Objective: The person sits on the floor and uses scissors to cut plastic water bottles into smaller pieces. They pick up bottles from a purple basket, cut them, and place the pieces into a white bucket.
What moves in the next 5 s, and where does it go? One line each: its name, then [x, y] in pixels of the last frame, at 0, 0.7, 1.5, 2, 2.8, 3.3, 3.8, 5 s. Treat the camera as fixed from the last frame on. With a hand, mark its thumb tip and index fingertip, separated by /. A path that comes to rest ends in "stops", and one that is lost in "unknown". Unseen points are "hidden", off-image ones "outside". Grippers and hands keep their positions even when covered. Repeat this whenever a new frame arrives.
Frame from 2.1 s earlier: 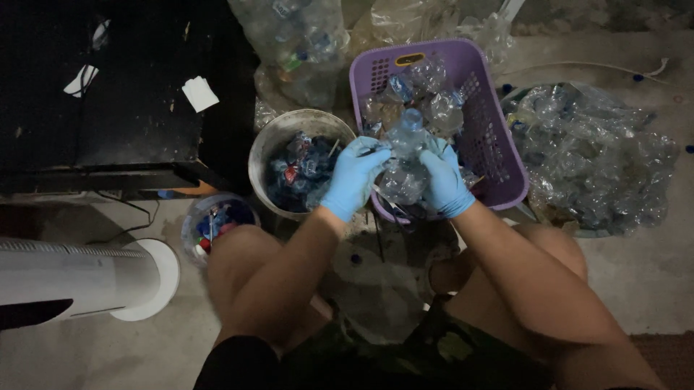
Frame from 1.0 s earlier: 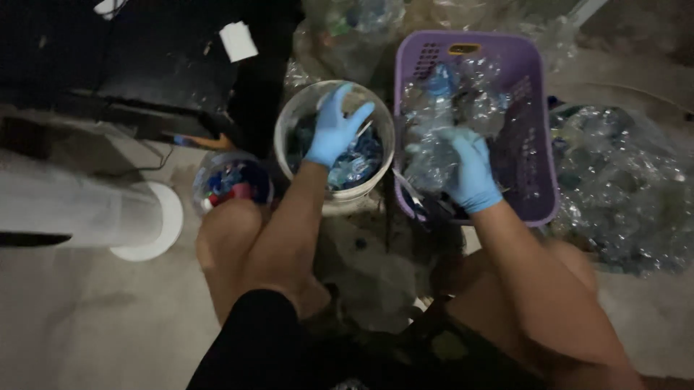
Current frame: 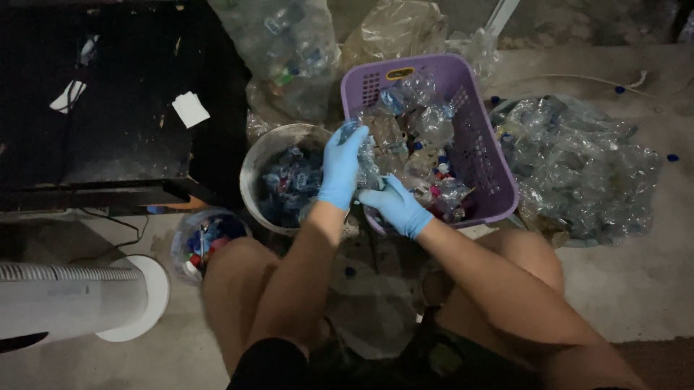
clear plastic bottle: [364, 163] [378, 165] [368, 178] [363, 189] [367, 181] [367, 184] [412, 129] [621, 119]
left hand: [370, 129]/[363, 125] [386, 133]/[372, 118] [372, 133]/[370, 132] [357, 161]/[353, 165] [369, 125]/[377, 99] [366, 158]/[366, 152] [345, 133]/[340, 123] [372, 183]/[351, 172]
right hand: [351, 191]/[361, 191] [385, 186]/[391, 181] [359, 196]/[361, 196] [365, 210]/[368, 207] [360, 192]/[362, 197] [369, 205]/[372, 203] [409, 153]/[420, 150] [615, 115]/[611, 115]

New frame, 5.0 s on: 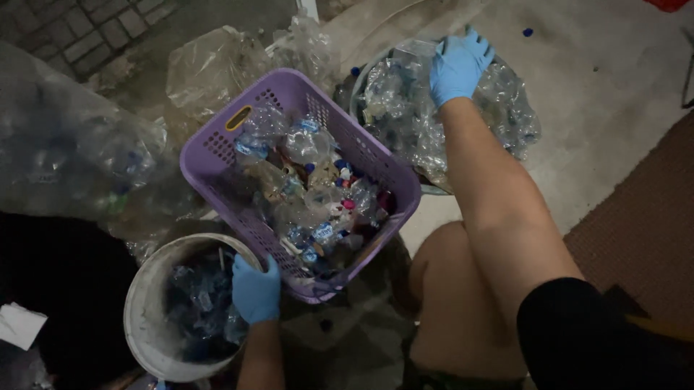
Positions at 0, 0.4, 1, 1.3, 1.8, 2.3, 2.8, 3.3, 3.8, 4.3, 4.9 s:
clear plastic bottle: [453, 52] [439, 44] [435, 43] [435, 43] hidden hidden hidden hidden hidden hidden hidden
clear plastic bottle: [310, 144] [310, 144] [310, 144] [310, 144] [304, 135] [305, 131] [315, 128] [249, 142] [225, 281] [219, 271] [223, 273]
blue bottle label: [309, 126] [309, 126] [309, 126] [309, 125] [308, 125] [305, 122] [280, 128] [238, 137] [220, 273] stops
left hand: [271, 257]/[245, 258] [272, 253]/[245, 255] [272, 254]/[250, 258] [273, 255]/[249, 255] [274, 252]/[243, 251] [273, 251]/[245, 249] [274, 248]/[247, 249] [250, 260]/[218, 256] [190, 289]/[182, 266] [189, 269]/[179, 262] [191, 262]/[196, 253]
right hand: [446, 51]/[443, 51] [441, 58]/[444, 53] [385, 67]/[384, 72] [319, 137]/[320, 126] [289, 153]/[303, 145] [292, 147]/[315, 140] [299, 152]/[313, 142] [253, 198]/[259, 178] [254, 358]/[205, 285] [254, 334]/[243, 295] [239, 347]/[247, 311]

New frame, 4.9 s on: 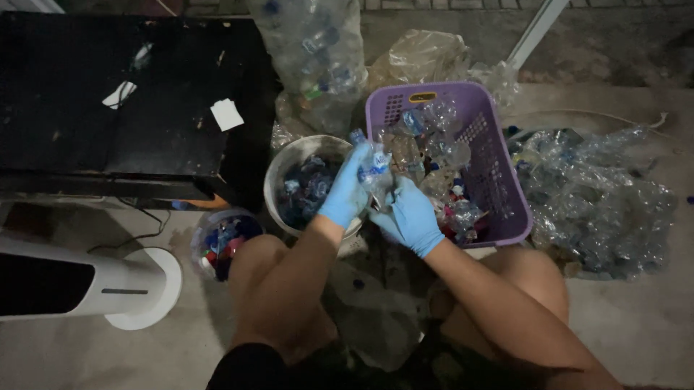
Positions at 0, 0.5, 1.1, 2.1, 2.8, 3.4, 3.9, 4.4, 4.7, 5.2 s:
clear plastic bottle: [373, 171] [351, 162] [349, 158] [359, 164] [362, 165] [334, 156] [333, 162] [342, 164] [384, 177] [409, 172]
dark-handled scissors: [401, 230] [401, 230] [399, 222] [394, 200] [392, 201] [392, 201] [397, 226] [404, 231] stops
blue bottle label: [374, 166] [348, 151] [345, 145] [360, 157] [365, 157] [334, 148] [335, 150] [347, 154] [388, 180] [408, 166]
left hand: [373, 145]/[374, 144] [333, 131]/[354, 128] [331, 128]/[351, 126] [355, 137]/[351, 126] [362, 141]/[357, 124] [333, 133]/[330, 123] [331, 127]/[326, 129] [351, 138]/[345, 133] [410, 163]/[394, 149] [412, 179]/[389, 153]
right hand: [367, 214]/[390, 196] [414, 208]/[420, 189] [410, 232]/[411, 230] [401, 211]/[394, 188] [380, 220]/[378, 205] [391, 217]/[396, 206] [401, 236]/[404, 234] [410, 219]/[413, 218] [392, 177]/[396, 158] [402, 168]/[410, 160]

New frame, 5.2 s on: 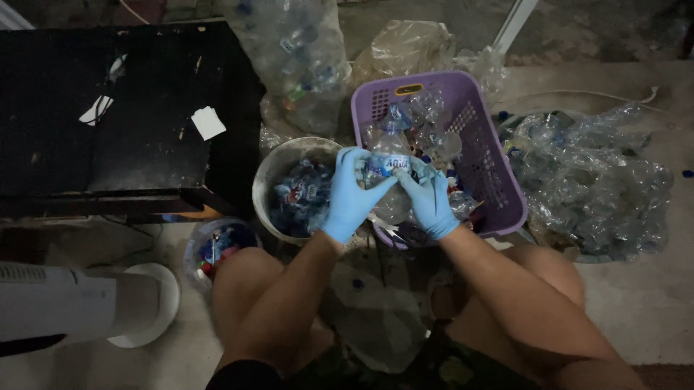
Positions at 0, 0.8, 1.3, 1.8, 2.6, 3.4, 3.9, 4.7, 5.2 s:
clear plastic bottle: [391, 171] [392, 175] [387, 167] [389, 175] [394, 173] [412, 160] [404, 164] [378, 198] [369, 193]
blue bottle label: [390, 165] [390, 160] [378, 160] [368, 164] [367, 171] [328, 168] [318, 181] [271, 183] [271, 183]
left hand: [395, 178]/[369, 153] [372, 160]/[369, 157] [367, 163]/[363, 161] [369, 162]/[363, 160] [378, 171]/[370, 166] [317, 153]/[316, 154] [327, 180]/[295, 165] [341, 157]/[379, 138] [373, 157]/[376, 155]
right hand: [384, 168]/[393, 158] [403, 164]/[409, 142] [375, 201]/[401, 144] [395, 187]/[387, 175] [392, 176]/[413, 153] [390, 187]/[408, 153] [381, 183]/[403, 156] [365, 219]/[361, 203] [376, 194]/[364, 208]

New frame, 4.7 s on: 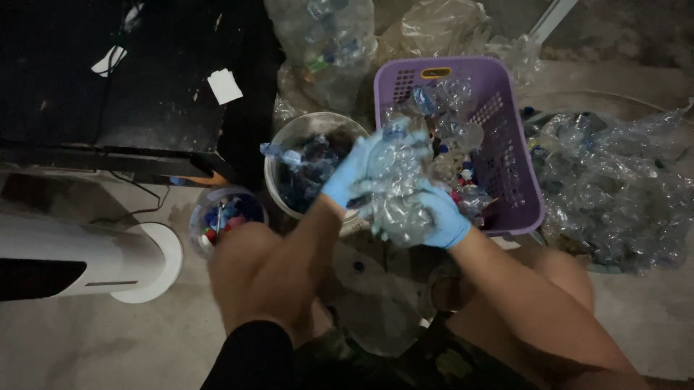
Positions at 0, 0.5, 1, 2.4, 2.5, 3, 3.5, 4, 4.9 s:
clear plastic bottle: [399, 182] [388, 176] [387, 171] [393, 174] [394, 172] [393, 177] [382, 173] [382, 182] [656, 148]
left hand: [365, 135]/[406, 119] [398, 139]/[400, 137] [398, 146]/[386, 143] [398, 150]/[391, 152] [408, 146]/[403, 142] [392, 134]/[404, 112] [382, 145]/[382, 140] [376, 149]/[375, 148] [390, 167]/[364, 152]
right hand: [384, 203]/[381, 186] [395, 178]/[380, 191] [389, 174]/[386, 173] [387, 199]/[393, 190] [385, 194]/[393, 190] [401, 191]/[392, 195] [378, 194]/[383, 197] [381, 201]/[388, 199] [633, 141]/[643, 143]

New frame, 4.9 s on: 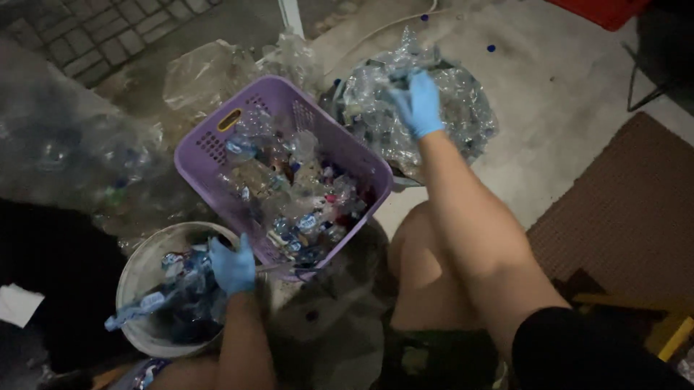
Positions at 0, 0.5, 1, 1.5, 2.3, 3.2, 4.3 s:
clear plastic bottle: [399, 78] [444, 65] [441, 66] hidden hidden hidden hidden
clear plastic bottle: [307, 219] [307, 219] [307, 219] [307, 219] [293, 219] [228, 210] [208, 257]
left hand: [244, 234]/[214, 237] [250, 229]/[227, 236] [253, 228]/[227, 234] [251, 234]/[229, 237] [249, 236]/[222, 235] [228, 232]/[210, 230] [188, 265]/[179, 253]
right hand: [381, 85]/[390, 79] [431, 56]/[448, 52] [434, 61]/[441, 64] [345, 69]/[353, 71] [286, 223]/[299, 218] [235, 218]/[228, 206] [229, 279]/[209, 260]

